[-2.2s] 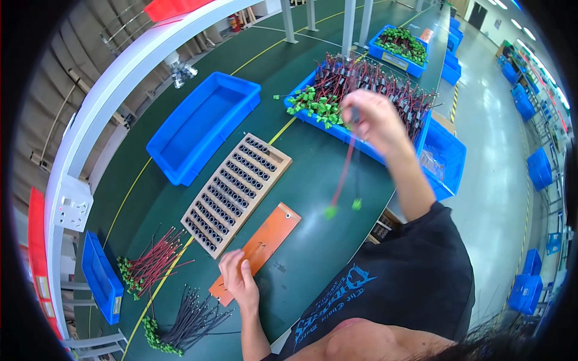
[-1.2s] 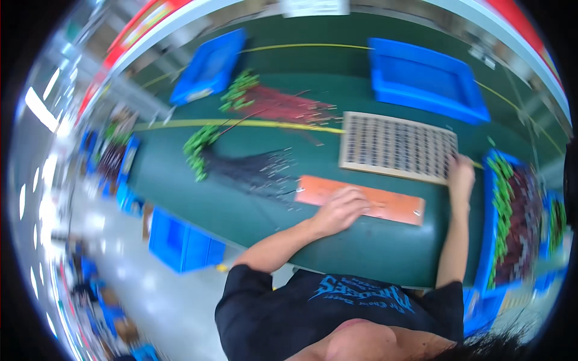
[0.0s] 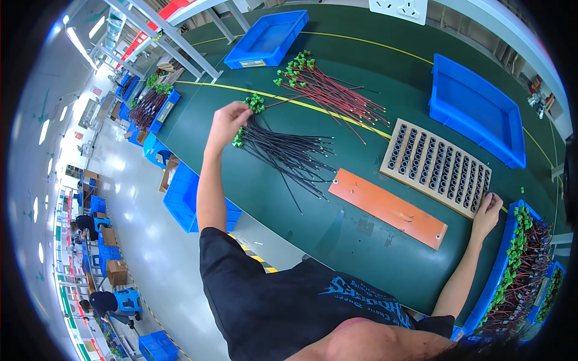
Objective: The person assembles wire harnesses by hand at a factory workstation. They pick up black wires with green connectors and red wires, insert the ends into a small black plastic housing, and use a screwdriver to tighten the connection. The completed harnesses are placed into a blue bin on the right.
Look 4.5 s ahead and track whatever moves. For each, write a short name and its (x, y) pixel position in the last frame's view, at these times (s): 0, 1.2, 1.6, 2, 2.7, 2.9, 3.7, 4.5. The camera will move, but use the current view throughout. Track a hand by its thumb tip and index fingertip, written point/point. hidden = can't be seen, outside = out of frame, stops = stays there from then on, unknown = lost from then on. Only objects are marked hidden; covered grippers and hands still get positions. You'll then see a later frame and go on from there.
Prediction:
red and black wire pair with green connectors: hidden hidden hidden (278, 42) (290, 62) (289, 70) (385, 216) (398, 215)
small black cylindrical housing: hidden hidden hidden (485, 200) (450, 192) (428, 199) (438, 216) (439, 215)
left hand: (248, 114)/(248, 112) (338, 78)/(337, 78) (330, 81)/(333, 81) (274, 34)/(275, 31) (290, 62)/(299, 59) (271, 51)/(290, 57) (381, 215)/(380, 220) (395, 216)/(394, 222)
right hand: (490, 195)/(492, 195) (488, 193)/(490, 194) (487, 194)/(488, 196) (497, 197)/(497, 194) (450, 192)/(446, 185) (426, 198)/(421, 191) (438, 218)/(444, 196) (440, 218)/(446, 197)

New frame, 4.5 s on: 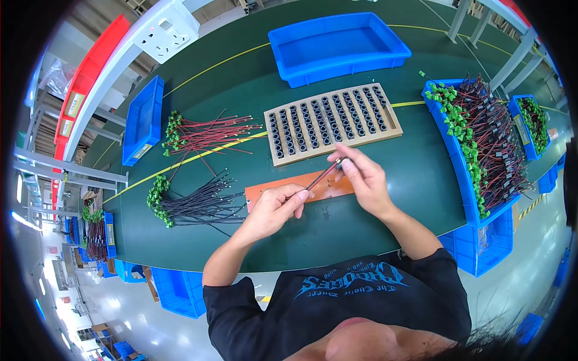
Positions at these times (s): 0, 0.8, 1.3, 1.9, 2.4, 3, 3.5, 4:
red and black wire pair with green connectors: (305, 191) (312, 190) (326, 186) (311, 186) (314, 184) (317, 184) stops
small black cylindrical housing: (342, 162) (325, 181) (309, 195) (300, 191) stops
left hand: (304, 194)/(312, 198) (316, 192)/(320, 196) (299, 206)/(301, 214) (259, 212)/(263, 197) (257, 198)/(254, 185) (260, 194)/(258, 185) (258, 214)/(257, 200) (258, 205)/(259, 198)
right hand: (345, 164)/(335, 143) (332, 176)/(316, 171) (316, 189)/(303, 181) (305, 187)/(293, 181) (307, 185)/(298, 175) (303, 187)/(296, 184) stops

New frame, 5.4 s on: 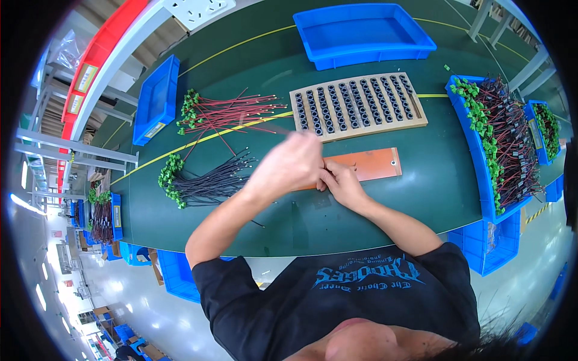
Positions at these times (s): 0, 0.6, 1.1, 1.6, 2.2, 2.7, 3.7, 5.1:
red and black wire pair with green connectors: (312, 158) (319, 158) (326, 163) (332, 160) (340, 167) stops
small black cylindrical housing: hidden hidden (340, 161) (346, 159) (348, 159) (347, 164) (350, 163) (357, 165)
left hand: (301, 159)/(308, 142) (316, 159)/(317, 151) (317, 158)/(318, 153) (327, 162)/(325, 158) (334, 170)/(335, 168) (337, 170)/(337, 170) (340, 173)/(336, 174) (349, 168)/(354, 169)
right hand: (318, 174)/(317, 172) (320, 170)/(318, 171) (341, 163)/(341, 154) (350, 156)/(353, 155) (352, 155)/(353, 155) (352, 160)/(353, 157) (361, 157)/(363, 155) (363, 164)/(359, 166)

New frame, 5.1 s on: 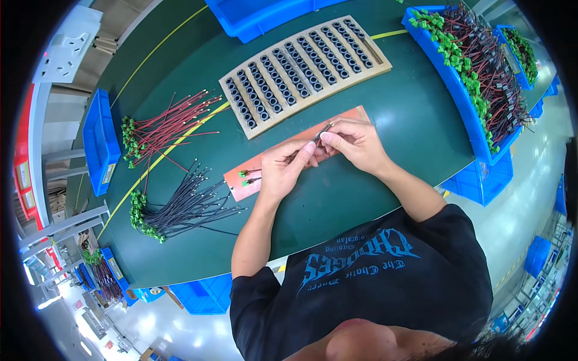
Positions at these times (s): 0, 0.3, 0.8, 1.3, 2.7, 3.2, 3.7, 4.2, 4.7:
red and black wire pair with green connectors: (305, 149) (304, 150) (301, 152) (301, 154) (309, 148) (316, 142) (312, 147) (308, 146) (303, 137)
small black cylindrical housing: (319, 140) (318, 141) (317, 142) (300, 154) (308, 148) (307, 148) (307, 147) (306, 146) hidden
left hand: (311, 146)/(317, 144) (311, 148)/(318, 146) (311, 150)/(317, 148) (289, 141)/(292, 134) (308, 154)/(299, 145) (334, 135)/(334, 132) (335, 134)/(333, 134) (312, 151)/(307, 132) (299, 145)/(296, 128)
right hand: (326, 138)/(321, 141) (325, 138)/(319, 140) (323, 138)/(320, 144) (325, 136)/(332, 136) (344, 129)/(355, 132) (344, 126)/(355, 129) (342, 125)/(351, 128) (338, 114)/(347, 119) (331, 113)/(329, 115)

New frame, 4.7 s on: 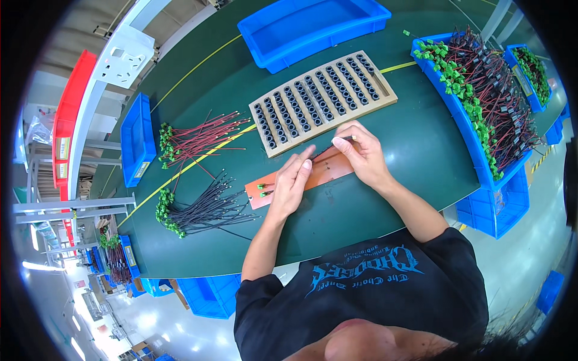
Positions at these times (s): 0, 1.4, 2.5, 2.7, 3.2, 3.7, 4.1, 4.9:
red and black wire pair with green connectors: (313, 159) (327, 161) hidden hidden hidden hidden hidden hidden
left hand: (310, 165)/(310, 151) (331, 177)/(335, 162) (361, 197)/(367, 186) (355, 195)/(361, 181) (356, 185)/(364, 177) (358, 186)/(363, 178) (351, 192)/(357, 184) (138, 194)/(134, 186)
right hand: (336, 139)/(335, 141) (329, 148)/(331, 152) (429, 147)/(422, 133) (319, 242)/(301, 237) (312, 286)/(305, 270) (379, 62)/(374, 58) (375, 71)/(374, 63) (381, 65)/(387, 62)

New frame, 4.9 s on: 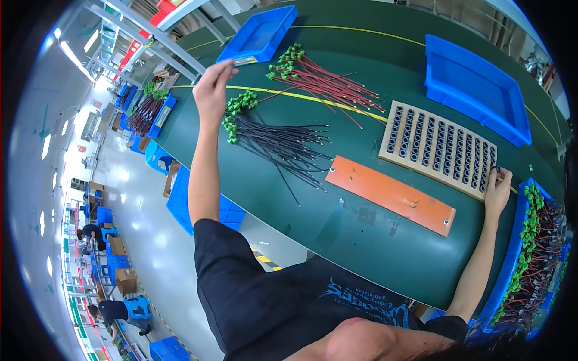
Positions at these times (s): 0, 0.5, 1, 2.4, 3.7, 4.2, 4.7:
red and black wire pair with green connectors: hidden hidden (245, 115) (394, 194) (397, 204) stops
small black cylindrical housing: (499, 171) (499, 171) (498, 170) (442, 214) (444, 223) (449, 214) (445, 214)
left hand: (235, 73)/(239, 64) (264, 135)/(271, 127) (241, 115)/(243, 109) (392, 194)/(395, 192) (414, 212)/(411, 219) (412, 208)/(410, 209) (411, 211)/(410, 211)
right hand: (496, 169)/(500, 171) (494, 167)/(498, 169) (494, 167)/(498, 168) (440, 211)/(434, 198) (434, 217)/(431, 205) (459, 209)/(455, 197) (449, 212)/(454, 197)

